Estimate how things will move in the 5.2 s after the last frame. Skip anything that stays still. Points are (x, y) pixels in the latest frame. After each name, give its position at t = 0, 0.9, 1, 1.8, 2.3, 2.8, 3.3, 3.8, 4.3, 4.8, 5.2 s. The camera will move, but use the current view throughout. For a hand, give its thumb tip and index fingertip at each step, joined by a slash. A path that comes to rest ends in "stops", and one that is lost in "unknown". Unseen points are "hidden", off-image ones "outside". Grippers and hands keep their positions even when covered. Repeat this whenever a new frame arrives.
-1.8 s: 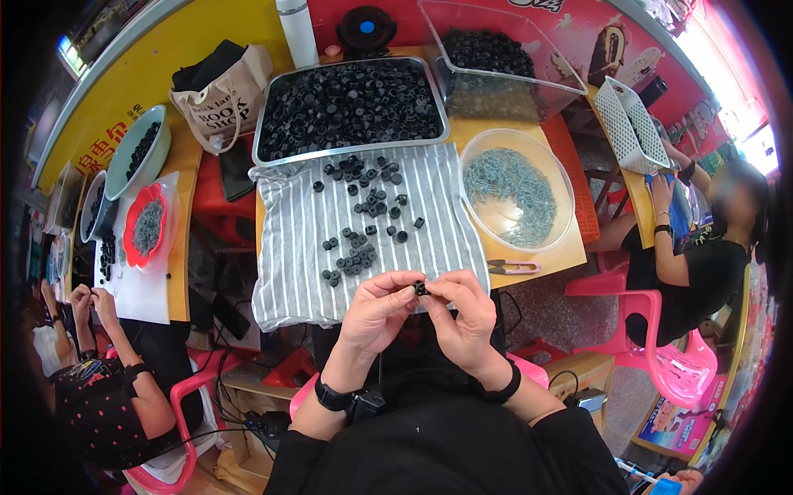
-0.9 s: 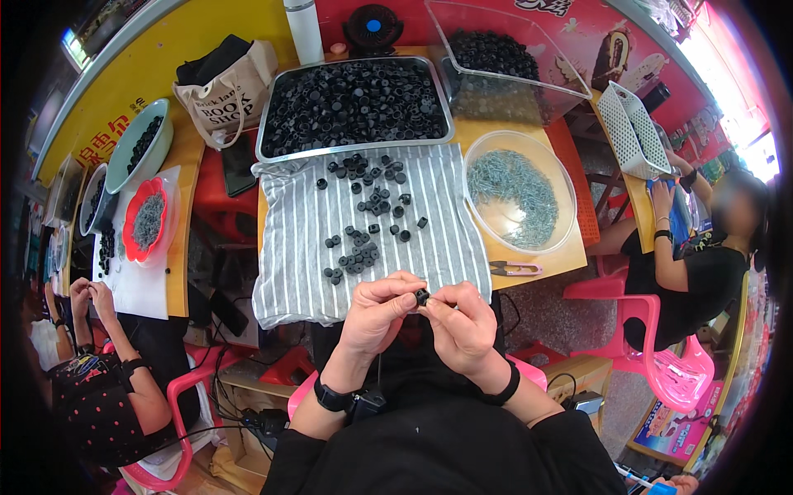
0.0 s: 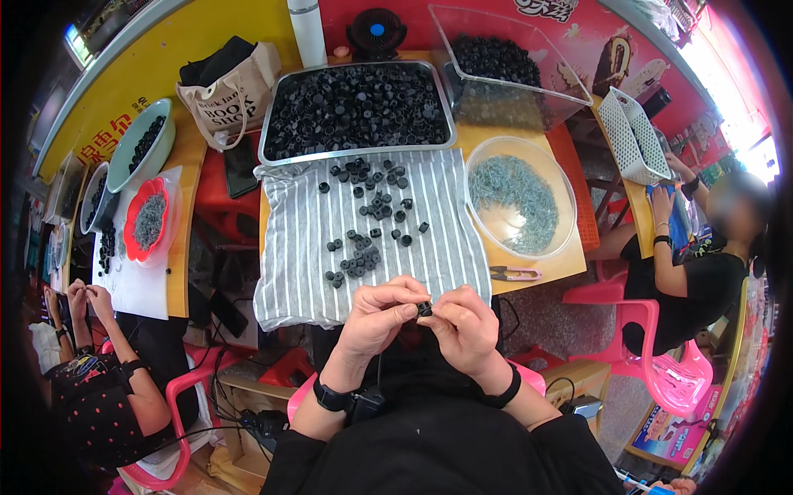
black plastic cap: (405, 240) (405, 240) (405, 240) (405, 240) (412, 271) (414, 286) (416, 288) (418, 283) hidden hidden hidden
left hand: (414, 312)/(422, 301) (417, 301)/(427, 287) (420, 294)/(430, 270) (405, 288)/(414, 271) (399, 282)/(404, 265) (404, 286)/(413, 274) (405, 290)/(413, 276) (412, 285)/(419, 268) (429, 276)/(429, 270) (422, 264)/(423, 254) (391, 270)/(396, 259)
right hand: (422, 317)/(436, 312) (429, 307)/(437, 297) (428, 306)/(429, 288) (451, 166)/(446, 144) (419, 278)/(417, 267) (495, 226)/(496, 222) (491, 222)/(492, 221) (482, 233)/(478, 230) (442, 269)/(440, 265) (447, 273)/(448, 269) (429, 236)/(426, 232)

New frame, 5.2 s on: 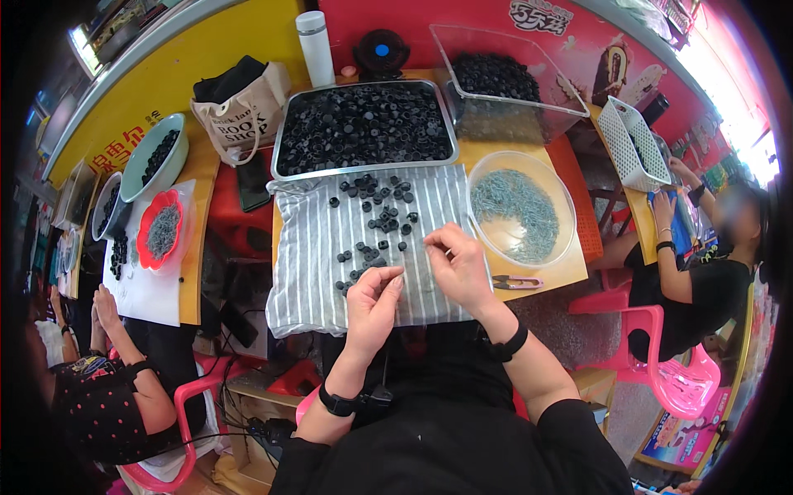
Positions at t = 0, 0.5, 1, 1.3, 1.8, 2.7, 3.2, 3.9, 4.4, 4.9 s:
small grey plastic insert: (401, 246) (401, 246) (401, 246) (401, 246) (401, 246) (405, 261) (407, 269) (426, 282) (424, 292) hidden
left hand: (398, 280)/(403, 270) (389, 289)/(393, 278) (390, 289)/(393, 279) (391, 290)/(393, 279) (391, 290)/(393, 279) (391, 290)/(395, 281) (388, 289)/(392, 278) (406, 286)/(418, 274) (405, 292)/(412, 278) (406, 295)/(416, 283)
right hand: (433, 248)/(430, 243) (413, 253)/(407, 250) (444, 261)/(441, 260) (439, 262)/(436, 259) (436, 268)/(434, 266) (428, 272)/(424, 266) (428, 278)/(430, 262) (437, 291)/(431, 274) (431, 305)/(436, 296) (430, 304)/(431, 297)

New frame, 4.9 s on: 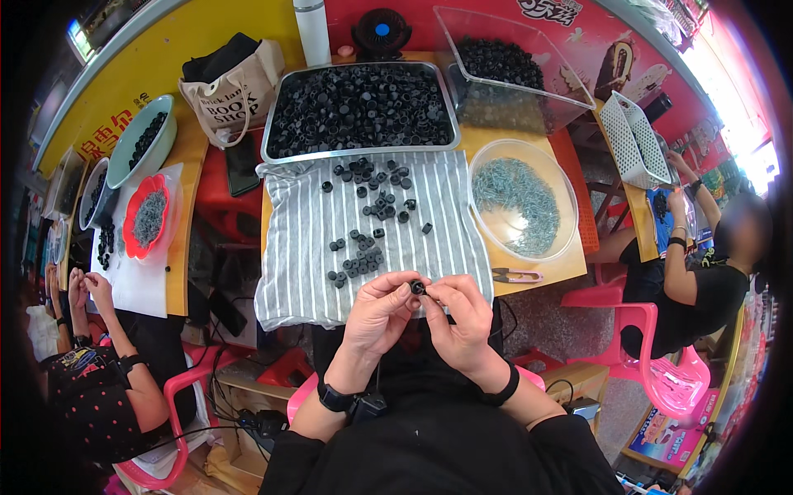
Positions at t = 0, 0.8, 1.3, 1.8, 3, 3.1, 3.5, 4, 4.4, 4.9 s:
black plastic cap: (418, 287) (419, 289) (420, 293) (418, 294) (419, 304) (417, 302) (421, 297) hidden hidden hidden
black plastic cap: (403, 217) (403, 217) (403, 217) (403, 217) (403, 217) (403, 217) (403, 217) (403, 217) (403, 217) (408, 271)
left hand: (402, 287)/(413, 275) (403, 288)/(414, 276) (406, 293)/(417, 283) (404, 294)/(415, 285) (408, 302)/(419, 296) (407, 300)/(418, 296) (412, 294)/(421, 292) (401, 280)/(411, 264) (408, 281)/(416, 268) (402, 279)/(410, 270)
right hand: (428, 298)/(430, 291) (424, 301)/(431, 296) (423, 303)/(429, 298) (427, 309)/(426, 302) (414, 313)/(429, 305) (415, 312)/(429, 305) (423, 304)/(429, 298) (524, 111)/(534, 95) (416, 234)/(413, 222) (418, 267)/(418, 265)

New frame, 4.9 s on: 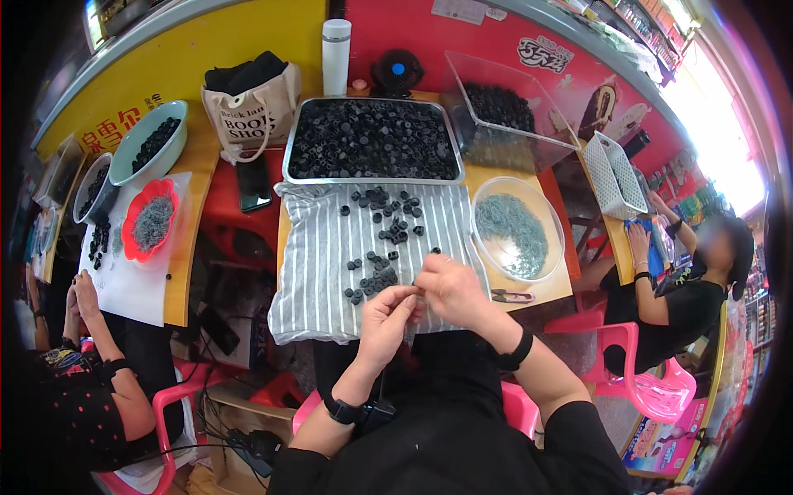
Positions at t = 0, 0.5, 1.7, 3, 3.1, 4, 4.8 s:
black plastic cap: (419, 291) (419, 289) (438, 304) (447, 291) (442, 291) (421, 298) (437, 299)
black plastic cap: (419, 230) (415, 228) hidden (428, 258) stops
left hand: (412, 299)/(419, 291) (410, 298)/(417, 291) (427, 304)/(437, 294) (441, 301)/(447, 283) (437, 301)/(442, 284) (418, 308)/(423, 293) (432, 309)/(437, 293)
right hand: (426, 288)/(427, 286) (417, 235)/(420, 226) (441, 309)/(446, 302) (455, 294)/(455, 286) (450, 297)/(449, 289) (443, 299)/(446, 298) (444, 296)/(444, 292)

